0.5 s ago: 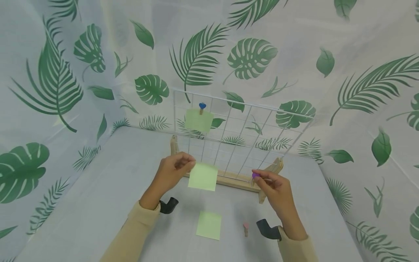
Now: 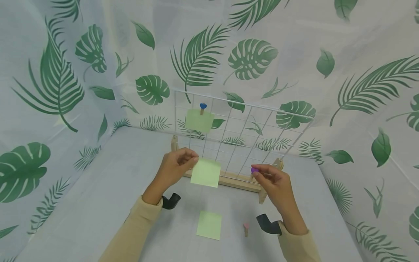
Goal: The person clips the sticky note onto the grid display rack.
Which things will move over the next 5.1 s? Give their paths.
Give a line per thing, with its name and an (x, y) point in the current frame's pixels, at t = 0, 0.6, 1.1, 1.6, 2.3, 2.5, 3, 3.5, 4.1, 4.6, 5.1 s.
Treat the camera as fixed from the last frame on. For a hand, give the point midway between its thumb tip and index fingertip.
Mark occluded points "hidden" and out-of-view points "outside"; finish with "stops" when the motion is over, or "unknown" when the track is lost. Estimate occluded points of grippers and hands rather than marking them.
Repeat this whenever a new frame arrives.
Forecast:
light green sticky note: (206, 172) (208, 171) (209, 169) (211, 165) (213, 161) (214, 160) (217, 157) (219, 155) (221, 151) (223, 150) (224, 148)
wooden clip with purple heart: (253, 173) (251, 171) (251, 169) (252, 166) (252, 161) (251, 160) (252, 158) (250, 155) (251, 152) (250, 149) (249, 147)
left hand: (205, 159) (207, 156) (208, 154) (209, 152) (211, 147) (213, 146) (214, 143) (216, 141) (218, 138) (221, 135) (223, 133)
right hand: (259, 171) (257, 169) (256, 166) (257, 163) (257, 158) (257, 157) (258, 155) (257, 153) (257, 150) (257, 147) (256, 144)

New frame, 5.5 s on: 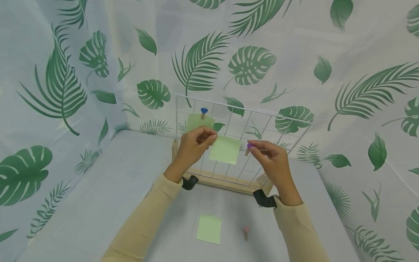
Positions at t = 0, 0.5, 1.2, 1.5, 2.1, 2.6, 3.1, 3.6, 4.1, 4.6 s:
light green sticky note: (225, 150) (225, 148) (228, 146) (229, 144) (230, 142) (230, 140) (231, 139) (233, 138) (234, 136) (235, 134)
wooden clip with purple heart: (249, 148) (249, 147) (250, 145) (249, 142) (249, 138) (248, 136) (248, 131) (248, 128) (245, 126) (243, 121)
left hand: (223, 136) (224, 135) (226, 132) (227, 131) (228, 129) (228, 128) (230, 126) (232, 124) stops
right hand: (256, 146) (256, 144) (257, 142) (257, 140) (258, 136) (257, 133) (258, 130) (259, 126) (256, 123) (254, 118)

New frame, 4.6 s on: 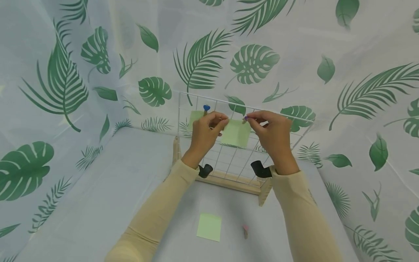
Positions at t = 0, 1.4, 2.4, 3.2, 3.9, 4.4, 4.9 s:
left hand: (235, 120) (235, 121) (231, 134) (228, 147) (227, 153) (226, 160) (225, 167)
right hand: (256, 117) (254, 117) (259, 138) (262, 151) (265, 159) (264, 167) (264, 174)

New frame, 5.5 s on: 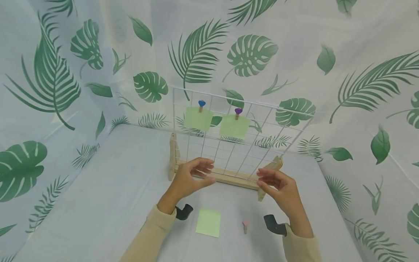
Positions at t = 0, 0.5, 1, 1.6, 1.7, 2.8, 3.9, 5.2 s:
left hand: (222, 171) (218, 178) (216, 182) (213, 189) (212, 190) (210, 200) (208, 211) (208, 208)
right hand: (264, 177) (264, 185) (263, 190) (261, 196) (260, 197) (257, 209) (252, 220) (252, 223)

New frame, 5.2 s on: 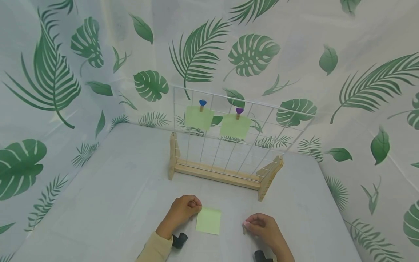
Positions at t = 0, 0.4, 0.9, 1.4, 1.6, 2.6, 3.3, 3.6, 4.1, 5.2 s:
light green sticky note: (209, 221) (210, 219) (211, 218) (212, 214) (214, 213) (217, 208) (220, 205) (221, 203) (224, 200) (230, 192)
wooden clip with pink heart: (245, 226) (248, 224) (251, 220) (253, 213) (254, 211) (259, 204) (264, 200) (264, 199) (268, 195) (273, 190)
left hand: (208, 207) (209, 206) (210, 205) (211, 202) (212, 200) (215, 194) (219, 190) (220, 188) (223, 186) (229, 177)
right hand: (252, 223) (253, 218) (256, 213) (258, 209) (259, 206) (264, 199) (269, 194) (269, 193) (273, 190) (279, 185)

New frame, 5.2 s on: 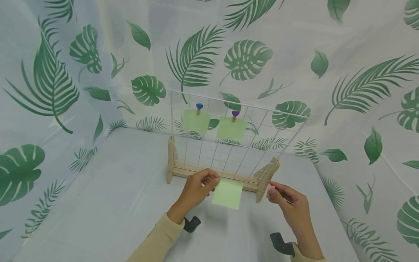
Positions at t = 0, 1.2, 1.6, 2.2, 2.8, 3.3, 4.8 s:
light green sticky note: (227, 194) (231, 184) (234, 181) (238, 178) (241, 171) (243, 170) (250, 162)
wooden clip with pink heart: (270, 191) (273, 185) (274, 181) (276, 176) (277, 173) (276, 170) (276, 161)
left hand: (227, 179) (230, 169) (233, 166) (237, 163) (240, 157) (243, 156) (249, 148)
right hand: (276, 185) (279, 179) (281, 175) (282, 172) (283, 167) (282, 164) (284, 156)

